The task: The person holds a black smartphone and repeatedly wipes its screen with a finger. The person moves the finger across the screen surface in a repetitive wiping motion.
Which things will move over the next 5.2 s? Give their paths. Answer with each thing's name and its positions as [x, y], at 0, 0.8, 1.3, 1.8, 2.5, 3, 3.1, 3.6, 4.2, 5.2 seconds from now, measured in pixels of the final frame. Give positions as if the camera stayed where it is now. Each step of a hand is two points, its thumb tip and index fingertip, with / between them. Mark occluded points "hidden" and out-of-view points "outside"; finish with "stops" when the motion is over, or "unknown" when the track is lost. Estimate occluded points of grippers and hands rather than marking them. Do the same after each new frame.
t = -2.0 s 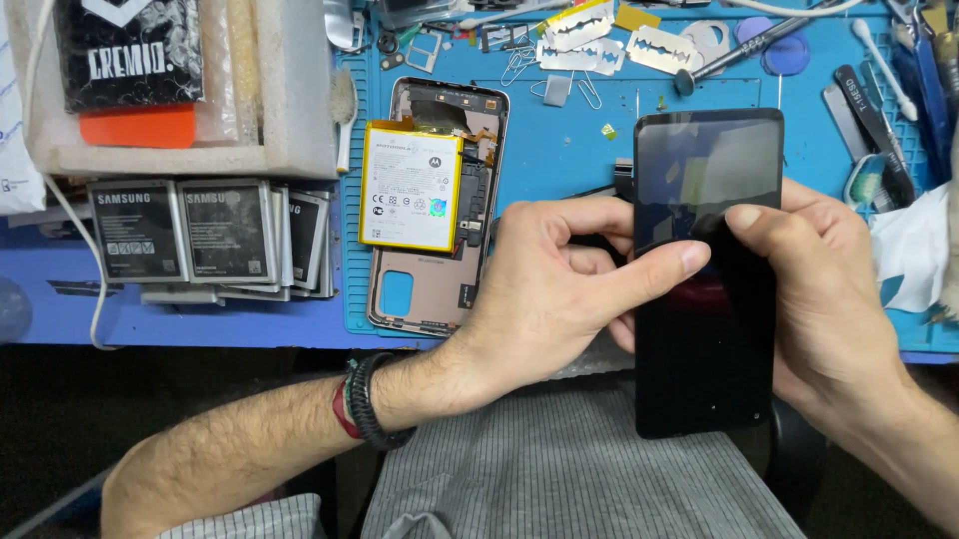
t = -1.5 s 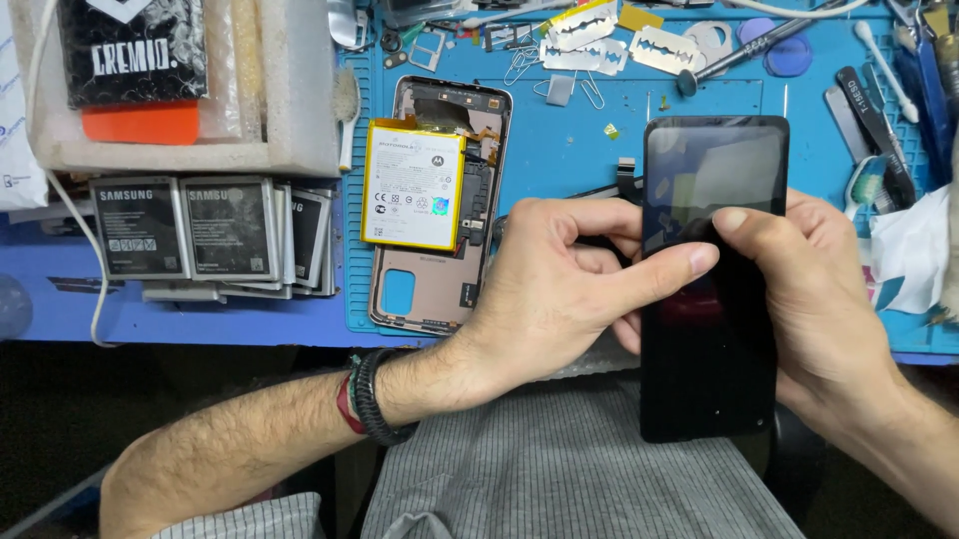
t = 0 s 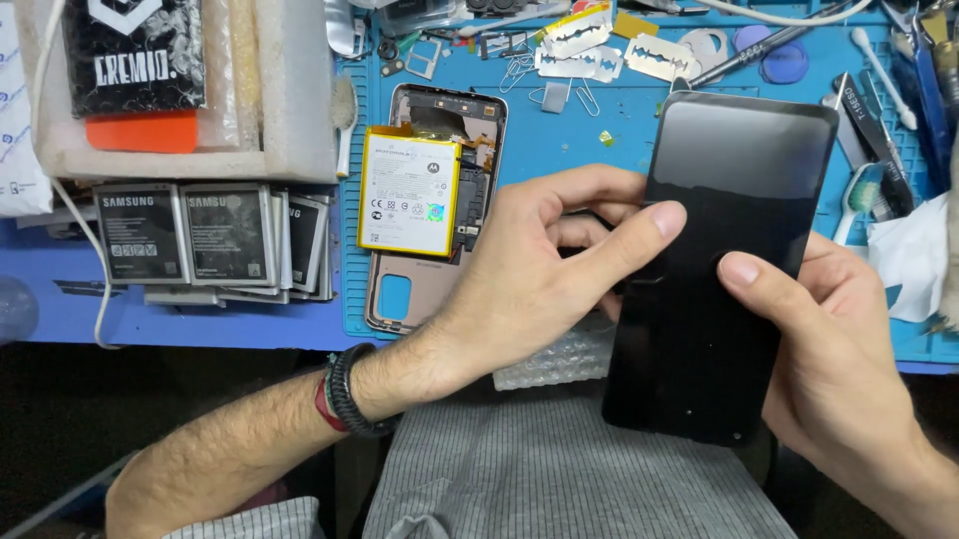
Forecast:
black smartphone screen: [716, 268] [712, 269] [705, 271] [701, 271] [694, 271] [700, 268] [703, 265] [704, 265] [703, 266] [711, 258]
left hand: [674, 218]/[675, 220] [648, 198]/[648, 200] [654, 214]/[648, 203] [648, 216]/[638, 205] [642, 208]/[632, 212] [642, 197]/[636, 202] [646, 193]/[640, 199] [643, 189]/[645, 192] [644, 202]/[637, 206] [646, 188]/[649, 188]
right hand: [727, 264]/[712, 246] [722, 263]/[699, 226] [721, 266]/[700, 244] [713, 264]/[690, 233] [706, 267]/[689, 237] [706, 263]/[684, 220] [712, 262]/[691, 223] [719, 256]/[697, 247] [716, 259]/[696, 241] [720, 252]/[693, 234]

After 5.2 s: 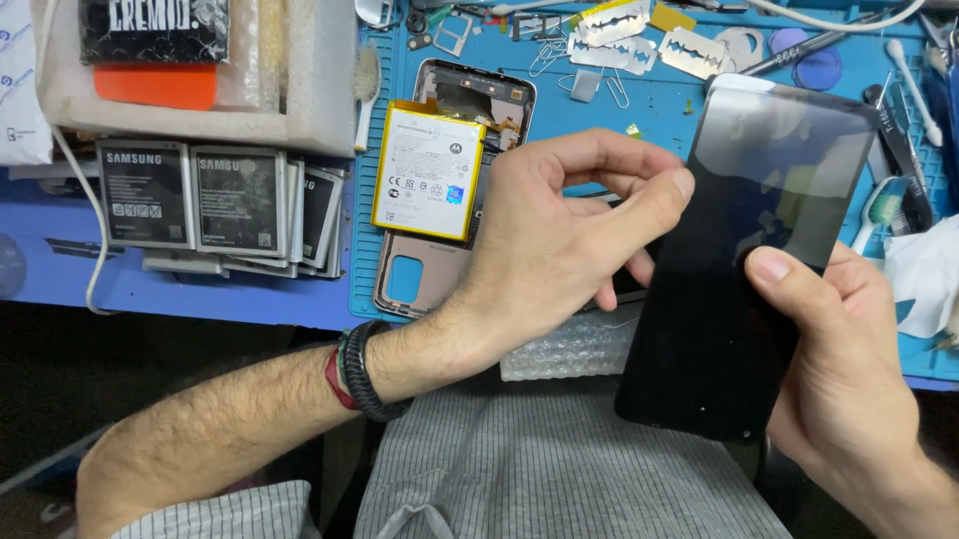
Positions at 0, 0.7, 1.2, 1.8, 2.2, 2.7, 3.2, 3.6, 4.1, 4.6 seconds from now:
black smartphone screen: [742, 259] [728, 268] [732, 269] [728, 267] [723, 271] [716, 273] [711, 276] [739, 267] [737, 267] [731, 271]
left hand: [687, 182]/[686, 183] [673, 194]/[677, 189] [683, 201]/[676, 195] [686, 202]/[671, 210] [685, 203]/[664, 226] [690, 209]/[652, 235] [694, 213]/[646, 239] [667, 182]/[661, 191] [674, 192]/[673, 187] [672, 200]/[665, 197]
right hand: [748, 254]/[718, 235] [742, 260]/[734, 249] [743, 260]/[724, 245] [731, 262]/[717, 230] [728, 265]/[718, 224] [725, 266]/[721, 257] [716, 272]/[705, 230] [742, 263]/[723, 233] [737, 263]/[723, 233] [734, 264]/[721, 231]

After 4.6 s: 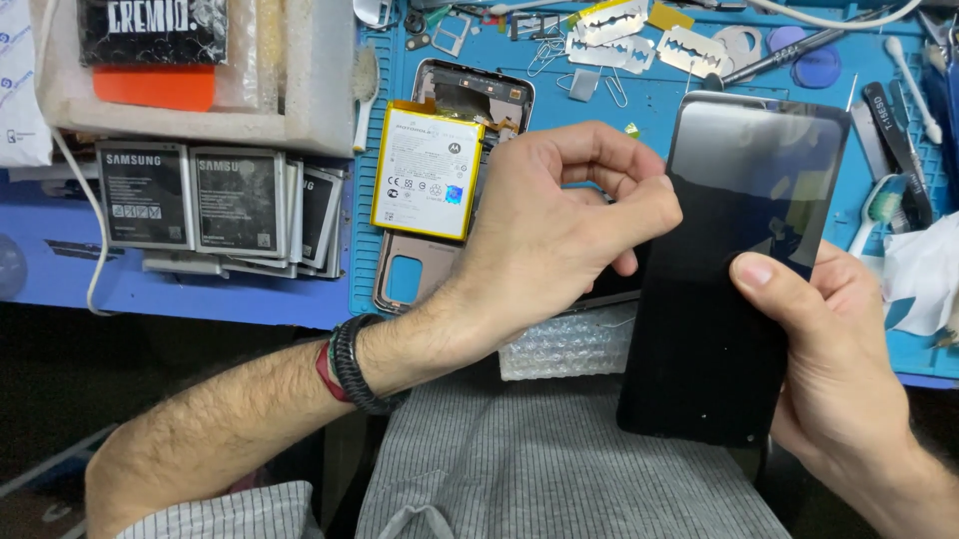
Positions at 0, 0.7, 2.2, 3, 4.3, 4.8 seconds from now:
black smartphone screen: [730, 269] [734, 269] [728, 272] [722, 276] [749, 256] [755, 271]
left hand: [670, 199]/[663, 196] [677, 185]/[671, 191] [683, 204]/[632, 230] [695, 209]/[625, 234] [715, 219]/[691, 232] [726, 236]/[724, 228]
right hand: [733, 262]/[720, 230] [738, 260]/[721, 230] [731, 267]/[717, 234] [726, 272]/[714, 235] [746, 253]/[732, 224] [795, 235]/[750, 227]

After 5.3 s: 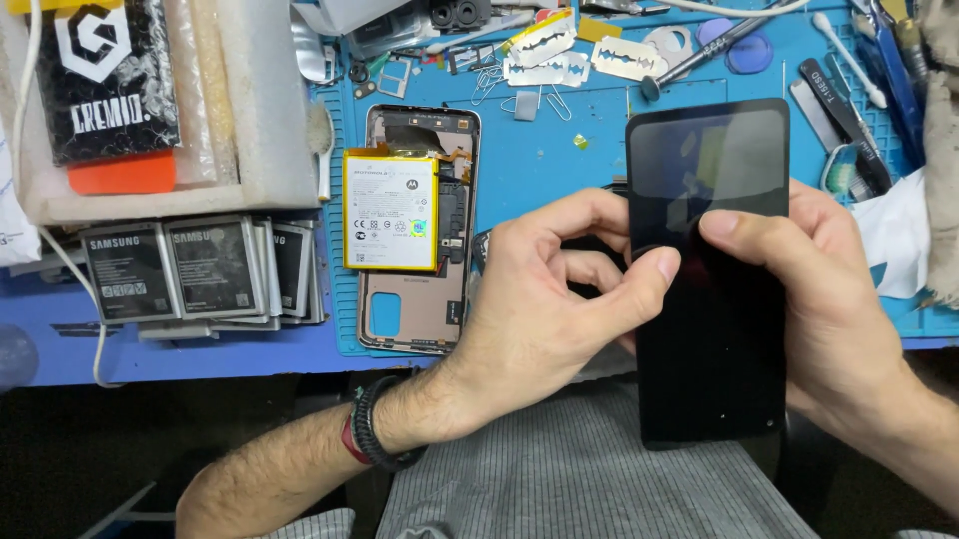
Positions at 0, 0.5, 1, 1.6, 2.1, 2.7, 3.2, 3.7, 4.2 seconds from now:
black smartphone screen: [710, 273] [709, 272] [708, 274] [709, 276] [703, 274] [695, 275] [692, 273] [688, 274] [685, 277]
left hand: [671, 259]/[663, 249] [674, 258]/[651, 261] [672, 257]/[650, 255] [671, 259]/[652, 258] [664, 257]/[638, 261] [653, 258]/[616, 270] [647, 258]/[609, 270] [646, 256]/[605, 273] [646, 260]/[602, 277]
right hand: [711, 218]/[708, 235] [705, 213]/[713, 236] [709, 213]/[727, 235] [712, 214]/[733, 245] [723, 208]/[721, 229] [719, 210]/[697, 222] [730, 206]/[685, 200] [737, 205]/[724, 206] [749, 204]/[730, 203]

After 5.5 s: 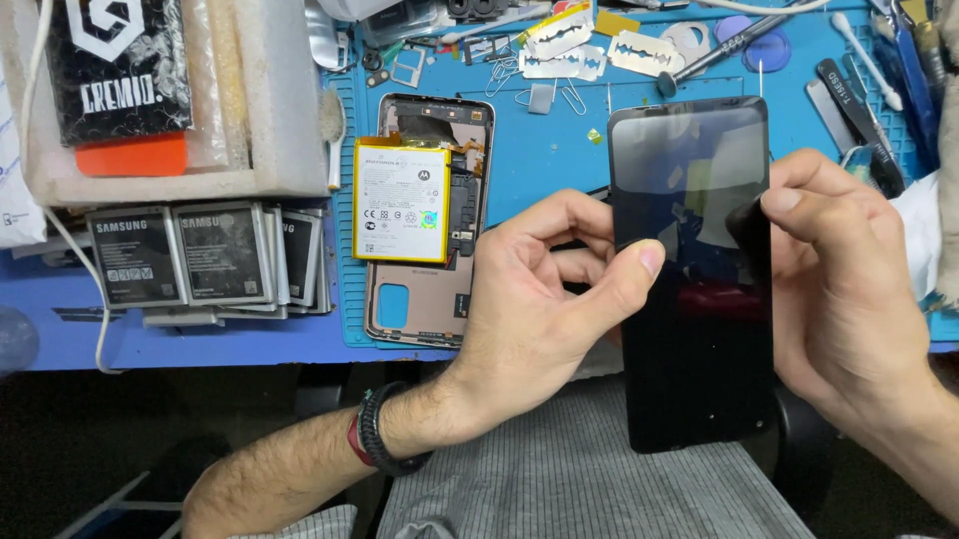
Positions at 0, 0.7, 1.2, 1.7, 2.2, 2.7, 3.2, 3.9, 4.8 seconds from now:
black smartphone screen: [695, 274] [693, 270] [694, 273] [692, 275] [692, 273] [699, 276] [703, 278] [714, 280] [720, 286]
left hand: [656, 254]/[616, 261] [654, 253]/[617, 256] [659, 255]/[637, 257] [654, 248]/[631, 255] [655, 251]/[640, 249] [662, 254]/[644, 257] [668, 256]/[640, 259] [678, 257]/[650, 260] [691, 263]/[660, 270]
right hand: [766, 197]/[776, 220] [760, 196]/[752, 203] [765, 187]/[762, 201] [759, 191]/[763, 204] [758, 188]/[749, 202] [754, 195]/[753, 198] [747, 202]/[723, 194] [735, 204]/[706, 197] [716, 210]/[717, 217]

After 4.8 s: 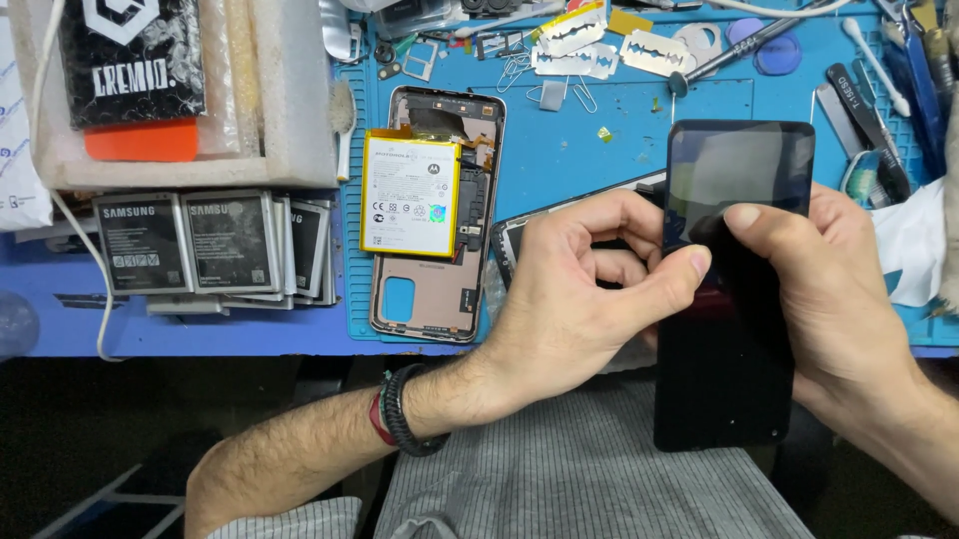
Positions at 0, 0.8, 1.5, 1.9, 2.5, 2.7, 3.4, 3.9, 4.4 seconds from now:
black smartphone screen: [731, 284] [712, 259] [713, 271] [717, 261] [706, 258] stops
left hand: [705, 260]/[673, 266] [682, 232]/[666, 236] [685, 188]/[680, 186] [687, 196]/[681, 205] [675, 195]/[683, 192] [677, 191]/[679, 192] [684, 189]/[679, 183] [671, 172]/[661, 176] [671, 188]/[662, 184]
right hand: [727, 210]/[728, 216] [721, 232]/[695, 201] [729, 246]/[710, 203] [731, 238]/[711, 188] [719, 244]/[704, 193] [718, 244]/[703, 193] [719, 238]/[704, 194] stops

